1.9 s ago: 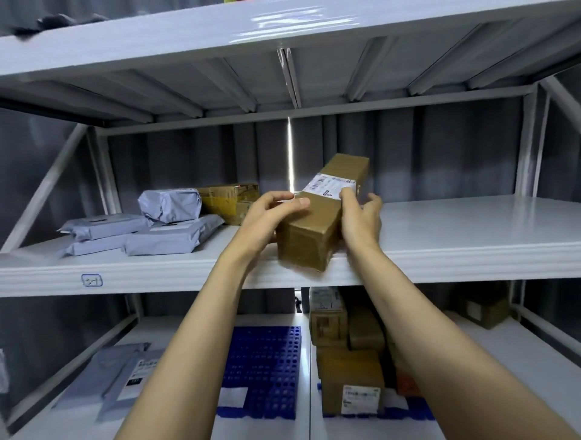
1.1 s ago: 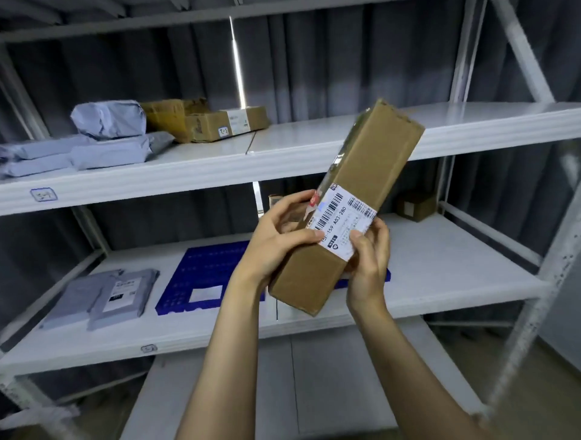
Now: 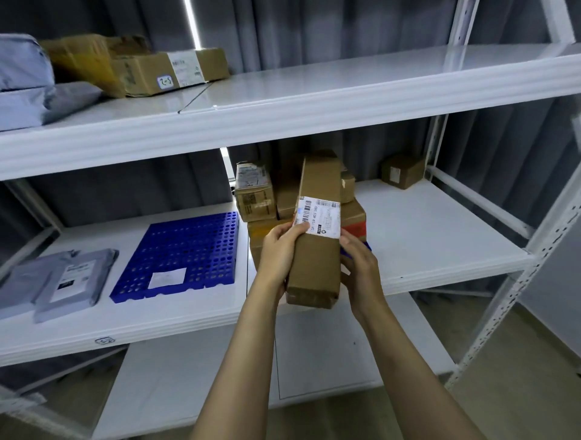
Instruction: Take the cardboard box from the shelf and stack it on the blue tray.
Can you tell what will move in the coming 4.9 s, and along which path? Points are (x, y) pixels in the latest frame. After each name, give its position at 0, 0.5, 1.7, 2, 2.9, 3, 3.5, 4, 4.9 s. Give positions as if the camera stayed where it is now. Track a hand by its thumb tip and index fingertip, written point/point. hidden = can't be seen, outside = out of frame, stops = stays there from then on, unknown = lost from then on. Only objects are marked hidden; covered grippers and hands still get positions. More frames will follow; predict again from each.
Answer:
long brown cardboard box with barcode label: (316, 231) (301, 206) (288, 183) stops
left hand: (308, 220)/(302, 221) (289, 191)/(293, 199) (287, 193)/(275, 190) (287, 193)/(278, 194) (287, 204)/(278, 201) (289, 205)/(279, 202) (340, 201)/(333, 195) (419, 196)/(411, 186) (414, 182)/(402, 176)
right hand: (338, 234)/(333, 223) (306, 230)/(319, 199) (308, 202)/(310, 191) (311, 200)/(310, 190) (311, 207)/(310, 195) (315, 208)/(314, 197) (361, 222)/(358, 207) (433, 208)/(435, 195) (399, 184)/(425, 158)

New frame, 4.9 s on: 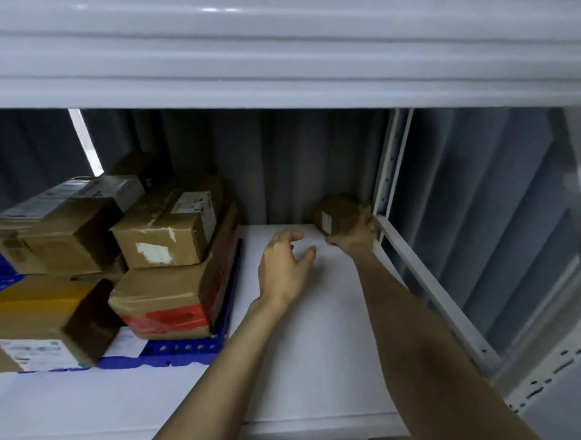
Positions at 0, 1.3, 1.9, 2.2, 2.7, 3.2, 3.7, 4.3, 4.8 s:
small crumpled cardboard box: (339, 216) (275, 295) (51, 437) outside outside outside outside outside outside
left hand: (313, 244)/(301, 232) (268, 291)/(246, 288) (60, 419)/(80, 363) outside outside outside outside outside (9, 385)/outside
right hand: (323, 238)/(363, 206) (252, 334)/(313, 280) outside/(142, 405) outside/(44, 426) outside outside outside/(25, 294) (63, 323)/(95, 289) outside/(112, 287)

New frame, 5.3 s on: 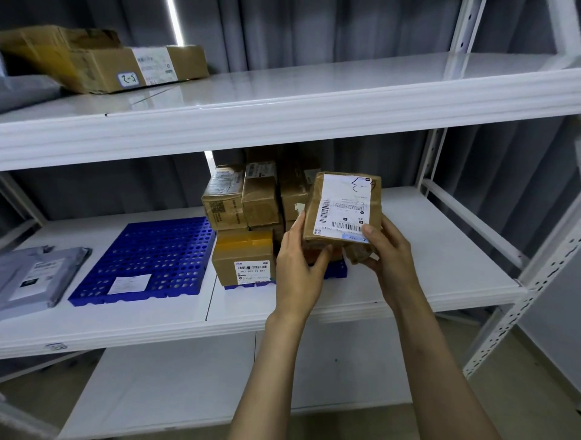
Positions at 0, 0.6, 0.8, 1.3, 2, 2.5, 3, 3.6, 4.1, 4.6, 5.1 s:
small crumpled cardboard box: (343, 214) (320, 169) (313, 164) (303, 164) stops
long cardboard box with 5-2 sticker: (142, 68) (142, 68) (142, 68) (142, 68) (142, 68) (142, 68) (142, 68) (142, 68) (155, 75) (157, 59) (105, 50)
left hand: (330, 244)/(305, 210) (299, 187)/(291, 183) (291, 179)/(282, 176) (291, 184)/(275, 165) (277, 221)/(259, 194) (176, 161)/(146, 125) (37, 89)/(5, 52) (85, 54)/(37, 21) (113, 45)/(85, 52) (72, 44)/(70, 55) outside
right hand: (362, 226)/(360, 208) (351, 158)/(337, 175) (345, 149)/(335, 169) (330, 148)/(321, 172) (308, 205)/(313, 184) (185, 154)/(182, 119) (47, 62)/(48, 24) (79, 28)/(83, 8) (109, 44)/(116, 31) (103, 13)/(133, 24) (18, 14)/(72, 7)

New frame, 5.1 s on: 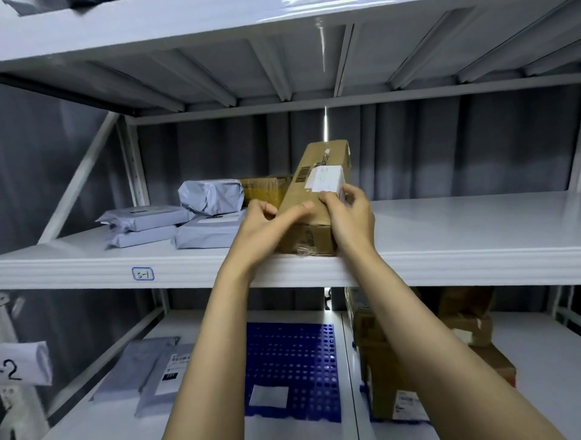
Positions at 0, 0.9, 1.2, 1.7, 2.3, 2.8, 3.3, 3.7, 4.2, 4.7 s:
long cardboard box with 5-2 sticker: (315, 197) (293, 350) (278, 386) (302, 392) (306, 387) (349, 363) (362, 329) (381, 306) (376, 301) (382, 299)
left hand: (314, 203)/(282, 213) (285, 423)/(273, 372) outside/(264, 407) (299, 424)/(282, 406) (289, 395)/(310, 390) (334, 376)/(332, 370) (363, 347)/(352, 341) (371, 303)/(376, 311) (381, 311)/(366, 305) (386, 302)/(364, 297)
right hand: (323, 191)/(340, 183) (323, 425)/(325, 362) outside/(299, 386) (310, 429)/(326, 387) (334, 414)/(325, 383) (367, 383)/(375, 360) (393, 357)/(395, 341) (401, 329)/(402, 320) (396, 319)/(400, 318) (414, 326)/(418, 320)

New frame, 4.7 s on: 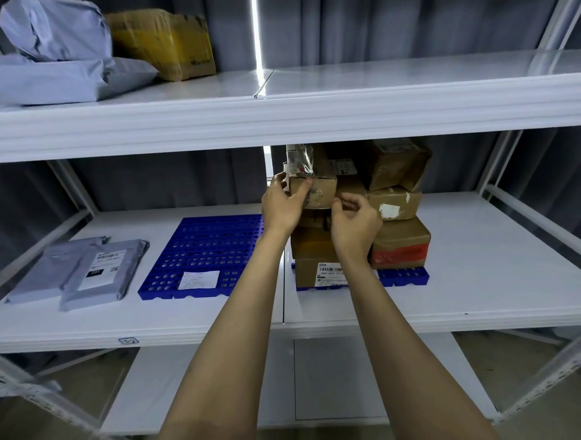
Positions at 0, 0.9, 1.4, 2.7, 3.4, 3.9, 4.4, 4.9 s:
long cardboard box with 5-2 sticker: (310, 176) (306, 175) (307, 175) (255, 182) stops
cardboard box with yellow tape: (162, 44) (162, 44) (162, 44) (162, 44) (162, 44) (151, 37) (174, 51) (175, 33)
left hand: (310, 177)/(291, 175) (294, 171)/(297, 180) (306, 165)/(290, 176) (161, 158)/(158, 141) (91, 76)/(63, 33) (59, 67)/(38, 38) (97, 8)/outside (99, 1)/outside
right hand: (338, 200)/(344, 194) (329, 185)/(334, 173) (341, 207)/(352, 192) (198, 170)/(200, 160) (73, 44)/(89, 14) (108, 38)/(121, 35) (136, 27)/outside (105, 10)/(143, 11)

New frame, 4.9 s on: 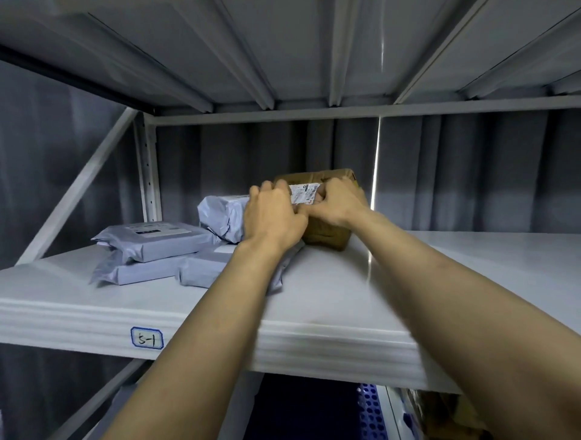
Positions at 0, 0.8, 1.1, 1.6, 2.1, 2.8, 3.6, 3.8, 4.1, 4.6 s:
cardboard box with yellow tape: (316, 207) (342, 228) (344, 228) (352, 241) (359, 242) (448, 283) outside outside outside outside
left hand: (297, 203)/(284, 189) (297, 205)/(286, 193) (298, 205)/(288, 194) (316, 194)/(303, 223) (336, 190)/(327, 206) (427, 308)/(407, 253) outside outside outside outside
right hand: (292, 205)/(325, 208) (333, 186)/(347, 191) (334, 205)/(367, 192) (346, 183)/(375, 193) (377, 182)/(377, 192) outside outside outside outside outside

